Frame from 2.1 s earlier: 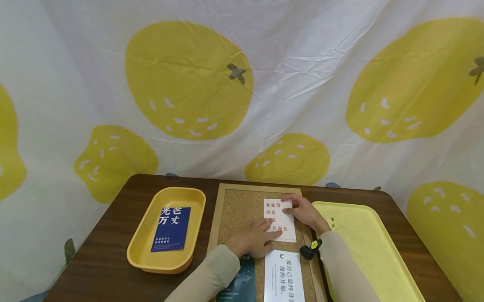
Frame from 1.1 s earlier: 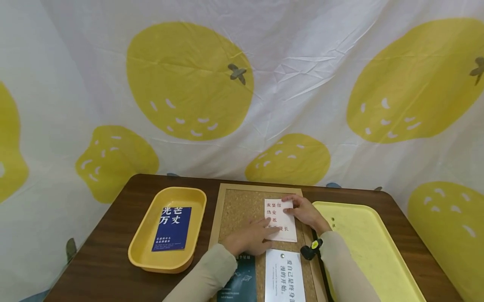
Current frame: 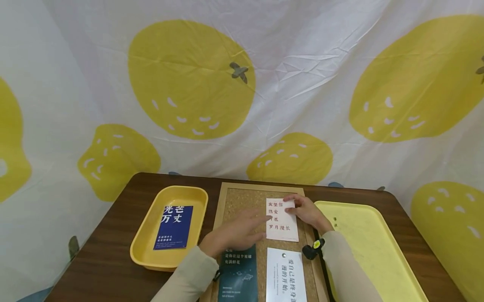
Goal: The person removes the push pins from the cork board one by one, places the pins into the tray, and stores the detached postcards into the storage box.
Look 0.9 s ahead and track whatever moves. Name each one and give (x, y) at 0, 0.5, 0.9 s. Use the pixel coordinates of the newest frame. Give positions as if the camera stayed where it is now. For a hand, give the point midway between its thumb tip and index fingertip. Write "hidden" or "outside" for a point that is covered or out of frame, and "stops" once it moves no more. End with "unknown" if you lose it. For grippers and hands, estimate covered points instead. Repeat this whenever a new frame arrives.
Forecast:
left hand: (270, 221) (255, 215) (241, 213)

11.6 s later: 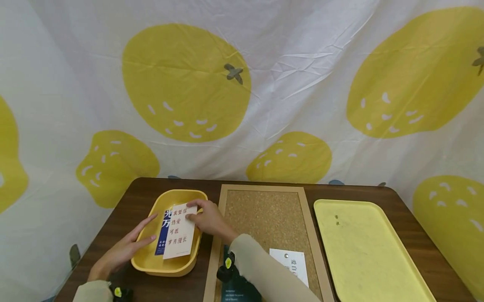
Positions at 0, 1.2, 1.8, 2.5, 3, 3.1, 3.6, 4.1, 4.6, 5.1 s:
pale pink postcard with red Chinese text: (180, 230) (180, 232) (178, 233) (177, 234) (175, 236) (175, 235) (173, 239) stops
right hand: (192, 208) (191, 208) (190, 209) (192, 212) (191, 212) (191, 213) (191, 214) (191, 213) (197, 209) (208, 209)

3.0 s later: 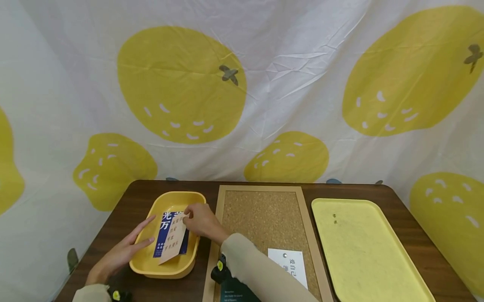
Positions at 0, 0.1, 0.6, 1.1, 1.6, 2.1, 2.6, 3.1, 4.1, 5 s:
right hand: (190, 214) (189, 214) (189, 216) (189, 215) (196, 210) (206, 210) (218, 215) (231, 225) (241, 242) (242, 248)

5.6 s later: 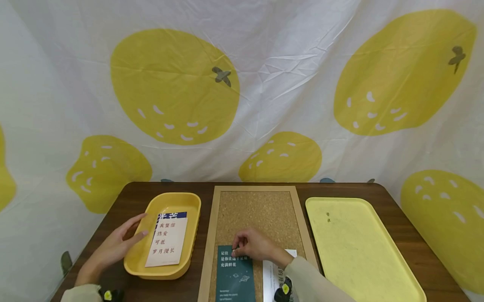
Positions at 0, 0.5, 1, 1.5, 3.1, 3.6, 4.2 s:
left hand: (156, 218) (157, 214) (172, 218) (197, 227) (241, 267) (245, 279) (246, 288)

